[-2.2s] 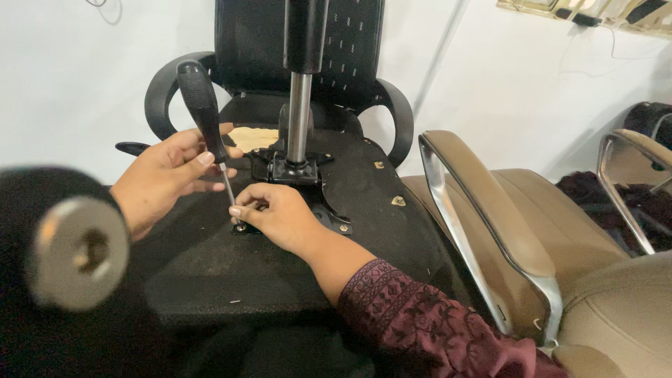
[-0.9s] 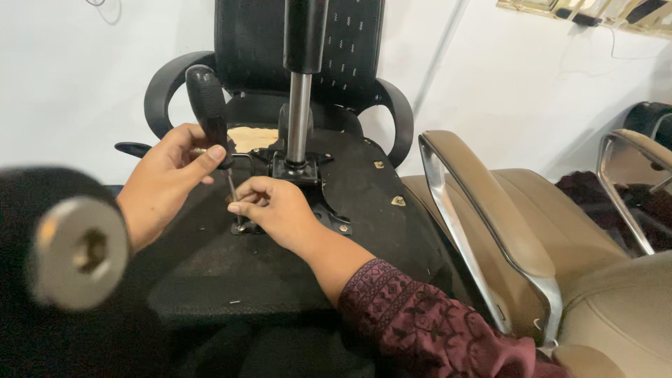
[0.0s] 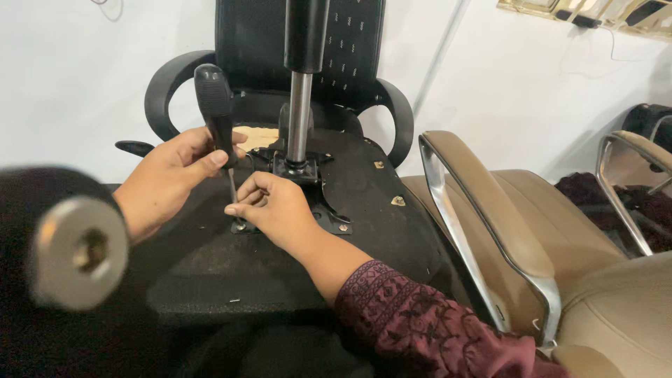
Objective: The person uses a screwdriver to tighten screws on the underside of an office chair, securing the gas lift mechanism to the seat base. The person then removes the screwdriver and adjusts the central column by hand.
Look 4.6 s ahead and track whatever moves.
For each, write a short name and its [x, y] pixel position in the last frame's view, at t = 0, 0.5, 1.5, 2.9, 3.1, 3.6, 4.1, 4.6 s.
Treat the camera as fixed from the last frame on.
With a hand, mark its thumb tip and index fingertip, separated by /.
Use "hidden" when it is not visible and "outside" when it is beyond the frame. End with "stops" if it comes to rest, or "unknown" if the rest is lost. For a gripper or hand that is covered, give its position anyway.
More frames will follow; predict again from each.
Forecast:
black-handled screwdriver: [222, 134] [218, 135] [217, 133] [215, 136] [209, 135] [203, 137] [211, 135] [212, 133]
left hand: [223, 155]/[241, 141] [232, 165]/[244, 156] [220, 157]/[237, 146] [230, 160]/[247, 152] [223, 159]/[239, 148] [173, 147]/[240, 149] [214, 140]/[209, 122] [219, 142]/[214, 125]
right hand: [228, 212]/[240, 205] [230, 214]/[241, 206] [233, 216]/[230, 207] [227, 215]/[241, 214] [230, 206]/[230, 191] stops

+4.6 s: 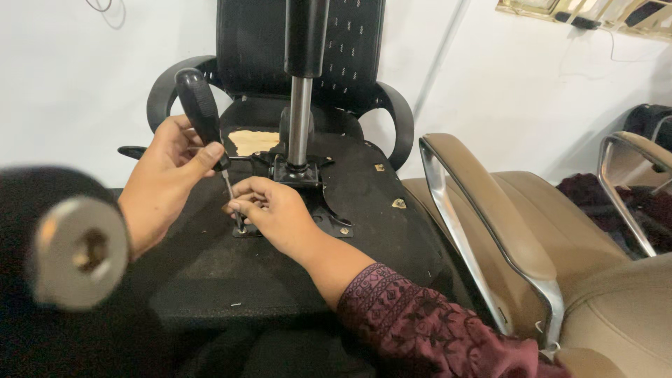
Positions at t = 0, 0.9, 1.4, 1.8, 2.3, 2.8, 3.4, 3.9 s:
black-handled screwdriver: [210, 138] [219, 139] [213, 137] [218, 141] [233, 144] [320, 144] [352, 145] [352, 137]
left hand: [216, 147]/[212, 130] [222, 158]/[235, 139] [218, 154]/[228, 141] [220, 157]/[242, 143] [246, 177]/[255, 162] [326, 176]/[328, 164] [353, 183]/[350, 164] [351, 197]/[349, 184]
right hand: [233, 204]/[228, 198] [236, 223]/[232, 217] [241, 228]/[234, 217] [235, 223]/[236, 216] [248, 200]/[253, 175] [305, 130]/[327, 92] [354, 122]/[370, 92] [350, 137]/[365, 105]

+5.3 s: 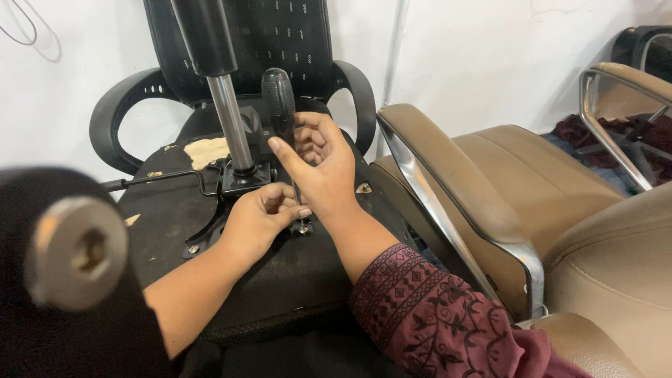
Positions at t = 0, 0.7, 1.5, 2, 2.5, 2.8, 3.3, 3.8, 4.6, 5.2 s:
right hand: [275, 143]/[290, 120] [279, 134]/[281, 129] [300, 126]/[271, 134] [296, 129]/[275, 131] [294, 129]/[282, 128] [292, 130]/[270, 132] [306, 125]/[280, 127] [300, 129]/[279, 126] [289, 130]/[292, 124] [289, 130]/[298, 123]

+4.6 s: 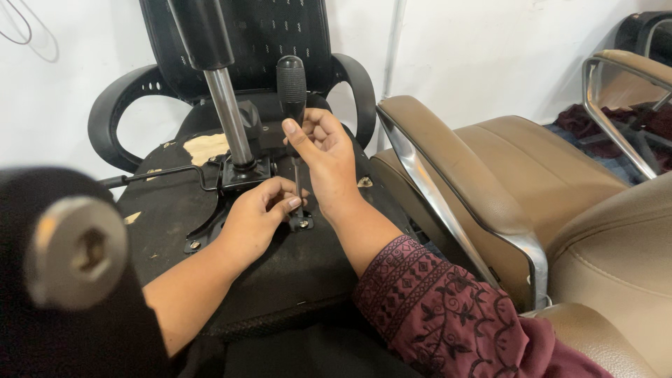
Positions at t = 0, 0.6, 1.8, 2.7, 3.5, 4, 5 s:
right hand: [288, 123]/[290, 118] [288, 123]/[297, 116] [305, 119]/[292, 124] [303, 120]/[283, 123] [303, 119]/[297, 116] [303, 119]/[287, 124] [295, 124]/[277, 126]

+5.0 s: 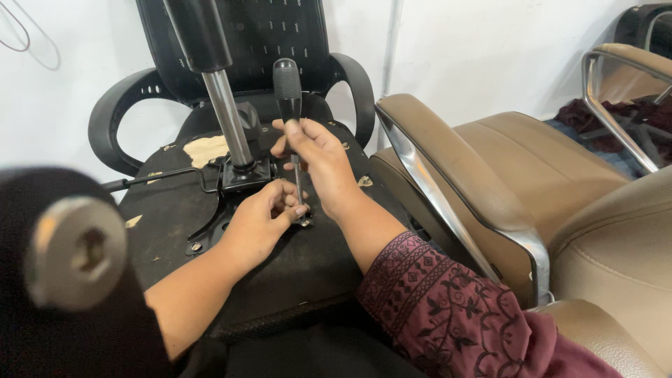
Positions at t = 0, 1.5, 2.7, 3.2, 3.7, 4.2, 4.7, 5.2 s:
right hand: [293, 124]/[275, 126] [295, 119]/[289, 133] [278, 135]/[284, 130] [280, 134]/[286, 125] [289, 127]/[284, 120] [287, 126]/[289, 123] [300, 123]/[284, 121] [302, 121]/[279, 120]

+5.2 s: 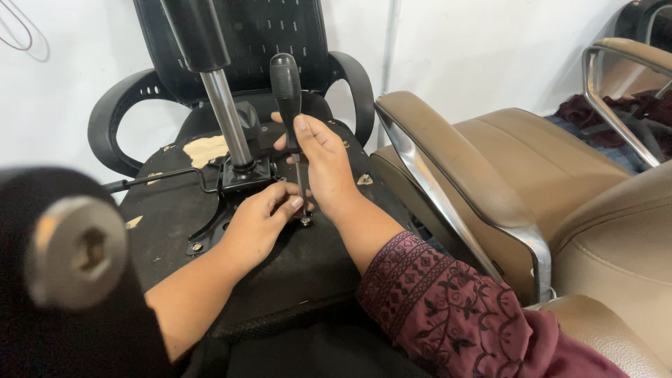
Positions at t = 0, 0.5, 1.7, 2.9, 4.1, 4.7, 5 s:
right hand: [299, 119]/[276, 118] [288, 126]/[276, 124] [287, 125]/[278, 113] [290, 126]/[293, 126] [273, 136]/[285, 141] [293, 126]/[274, 129] [284, 130]/[281, 132]

